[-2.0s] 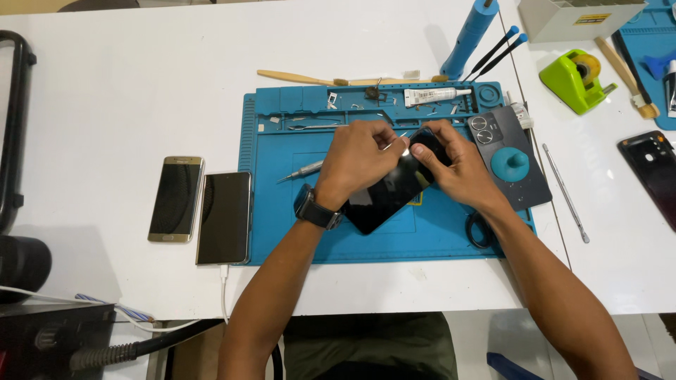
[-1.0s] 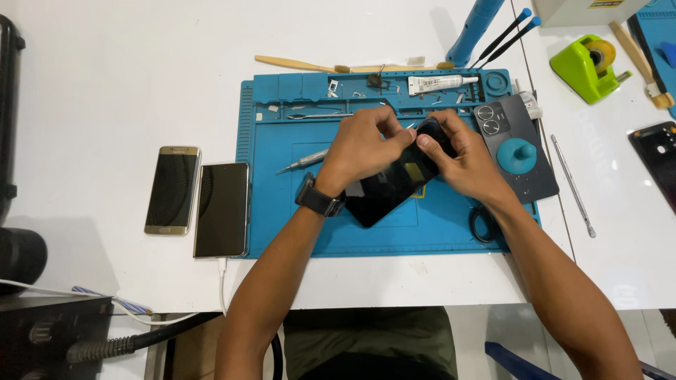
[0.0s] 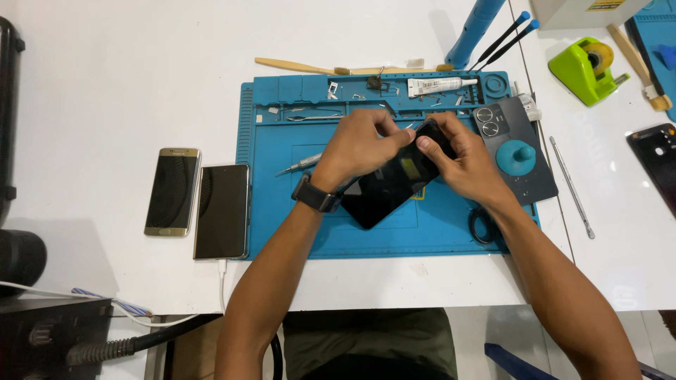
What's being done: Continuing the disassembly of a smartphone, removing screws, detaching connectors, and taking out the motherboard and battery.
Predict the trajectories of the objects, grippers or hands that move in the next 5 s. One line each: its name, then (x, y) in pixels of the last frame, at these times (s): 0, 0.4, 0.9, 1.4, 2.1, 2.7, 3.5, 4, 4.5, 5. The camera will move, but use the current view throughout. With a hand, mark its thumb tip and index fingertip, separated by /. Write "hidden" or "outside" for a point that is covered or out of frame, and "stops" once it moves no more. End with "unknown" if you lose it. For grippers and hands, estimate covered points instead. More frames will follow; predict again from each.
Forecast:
metal tweezers: (408, 128) (382, 124) (321, 127) (284, 127) stops
small SIM card tray: hidden hidden hidden hidden hidden hidden hidden (420, 132) (396, 119) (363, 133)
left hand: (410, 130)/(401, 140) (394, 121)/(388, 128) (325, 131)/(329, 112) (412, 121)/(412, 109) (433, 131)/(429, 118) (433, 128)/(420, 110) (440, 140)/(438, 126) (424, 134)/(431, 127) (404, 112)/(410, 112) (358, 124)/(358, 119)
right hand: (420, 140)/(418, 130) (420, 139)/(420, 132) (418, 138)/(416, 136) (416, 140)/(414, 136) (423, 148)/(421, 141) (422, 149)/(419, 140) (427, 152)/(443, 123) (426, 153)/(438, 124) (429, 153)/(433, 127) (426, 160)/(427, 140)

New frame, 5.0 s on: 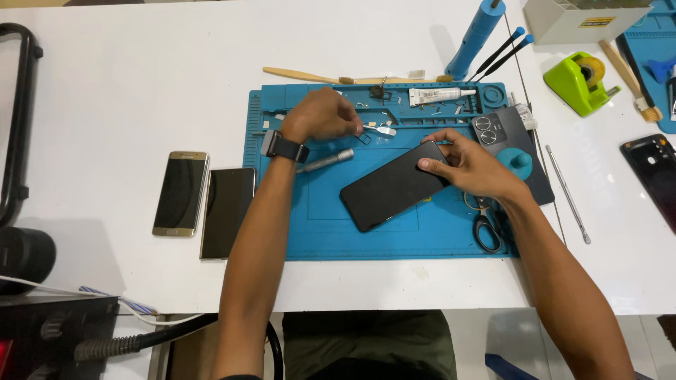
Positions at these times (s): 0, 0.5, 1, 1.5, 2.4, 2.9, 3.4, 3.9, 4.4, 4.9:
black smartphone: (395, 187) (395, 184) (369, 152) (379, 128) (400, 108) (408, 121) (414, 123) (411, 135) (405, 137) (403, 137)
yellow pry card: (427, 199) (427, 199) (427, 199) (413, 184) (473, 130) (469, 122) (453, 130) (450, 131) (431, 140) (425, 145)
left hand: (358, 130)/(358, 125) (364, 121)/(350, 113) (375, 189)/(366, 131) (391, 163)/(366, 108) (395, 118)/(409, 123) (406, 152)/(384, 73) (427, 160)/(394, 111) (408, 157)/(402, 124) (412, 151)/(399, 122) (410, 148)/(395, 121)
right hand: (424, 164)/(424, 145) (424, 161)/(423, 143) (420, 187)/(425, 133) (410, 202)/(408, 163) (473, 125)/(467, 118) (464, 115)/(459, 105) (450, 124)/(445, 119) (447, 125)/(442, 119) (425, 142)/(424, 130) (423, 149)/(422, 137)

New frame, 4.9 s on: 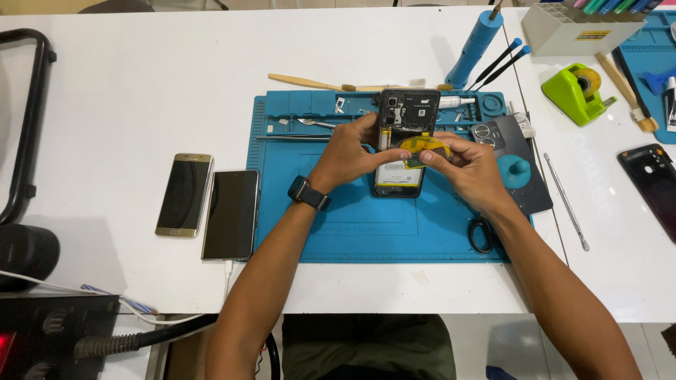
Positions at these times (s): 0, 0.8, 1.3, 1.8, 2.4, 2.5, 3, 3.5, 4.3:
black smartphone: (404, 144) (407, 146) (413, 176) (427, 159) (433, 163) (434, 163) (439, 163) (444, 161) (449, 159)
yellow pry card: (425, 150) (393, 123) (411, 130) (395, 117) (441, 139) (444, 140) (448, 142) (450, 142) (451, 151)
left hand: (410, 155)/(396, 128) (390, 127)/(396, 128) (403, 134)/(412, 137) (401, 127)/(413, 105) (433, 146)/(442, 131) (434, 148)/(445, 136) (438, 151)/(447, 137) (440, 152)/(449, 139) (441, 152)/(452, 142)
right hand: (424, 156)/(422, 145) (442, 143)/(451, 104) (439, 151)/(447, 131) (468, 144)/(468, 132) (455, 155)/(459, 139) stops

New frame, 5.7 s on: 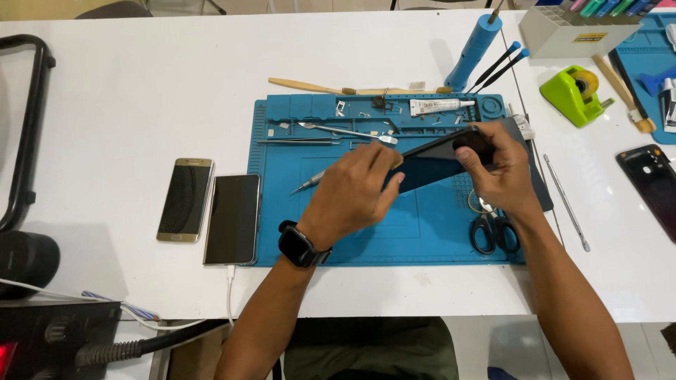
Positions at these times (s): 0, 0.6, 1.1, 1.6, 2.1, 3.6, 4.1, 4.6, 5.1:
black smartphone: (435, 160) (433, 157) (429, 155) (431, 154) (423, 151) (430, 167) (430, 167) (444, 167) (446, 165)
yellow pry card: (397, 161) (382, 159) (374, 170) (367, 181) (360, 156) (396, 154) (381, 168) (409, 169) (427, 171)
left hand: (404, 174)/(398, 159) (369, 163)/(377, 159) (363, 161)/(367, 157) (368, 165)/(363, 166) (365, 151)/(367, 138) (394, 151)/(404, 137) (399, 155)/(404, 145) (411, 161)/(417, 156) (422, 165)/(430, 154)
right hand: (459, 146)/(463, 131) (448, 144)/(464, 139) (451, 137)/(466, 135) (448, 133)/(463, 129) (438, 168)/(450, 166) (465, 169)/(411, 143) (460, 173)/(415, 140) (463, 144)/(428, 139) (465, 140)/(432, 142)

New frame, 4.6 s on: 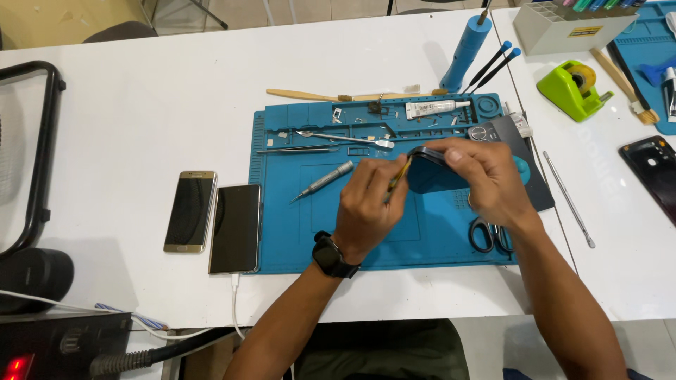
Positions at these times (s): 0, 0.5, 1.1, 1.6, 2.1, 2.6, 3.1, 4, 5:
black smartphone: (435, 171) (437, 168) (427, 161) (425, 160) (423, 158) (424, 160) (427, 159) (379, 178) (376, 183)
yellow pry card: (400, 174) (419, 175) (396, 162) (381, 158) (366, 155) (361, 161) (356, 167) (347, 165) (343, 153)
left hand: (402, 166)/(407, 161) (414, 170)/(420, 159) (387, 164)/(397, 155) (372, 161)/(379, 153) (360, 158)/(365, 151) (360, 158)/(365, 150) (366, 162)/(362, 166) (352, 151)/(346, 146) (355, 153)/(346, 142)
right hand: (452, 148)/(418, 144) (455, 144)/(424, 146) (478, 136)/(452, 154) (485, 126)/(460, 165) (491, 123)/(470, 168) (487, 122)/(459, 159) (486, 115)/(458, 147) (394, 205)/(396, 199) (391, 228)/(405, 214)

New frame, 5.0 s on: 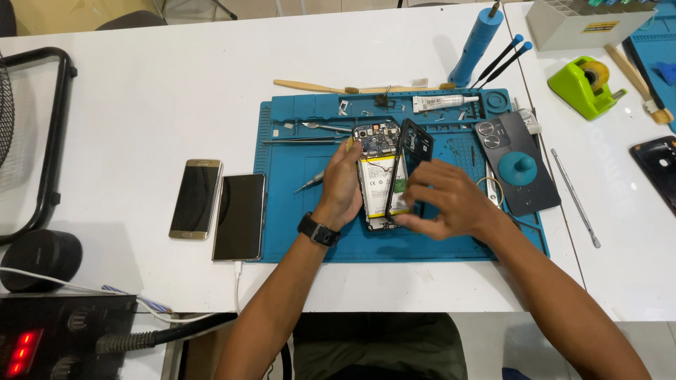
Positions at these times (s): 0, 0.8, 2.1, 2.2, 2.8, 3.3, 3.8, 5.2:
black smartphone: (381, 176) (386, 184) (390, 189) stops
yellow pry card: (350, 145) (358, 146) (370, 151) (370, 151) (370, 151) (367, 157) (366, 155) (358, 153)
black plastic phone midframe: (409, 169) (414, 183) (403, 185) (399, 185) (398, 187) (403, 188) (400, 188) (454, 175)
left hand: (361, 145)/(353, 134) (372, 148)/(370, 135) (380, 157)/(383, 141) (385, 160)/(386, 140) (381, 157)/(387, 138) (395, 166)/(380, 138) (390, 161)/(381, 137) (370, 158)/(372, 146)
right hand: (395, 221)/(410, 208) (420, 164)/(427, 124) (410, 174)/(391, 165) (399, 183)/(387, 169) (385, 192)/(381, 168) (386, 192)/(393, 192) (402, 198)/(403, 169) (425, 182)/(456, 127)

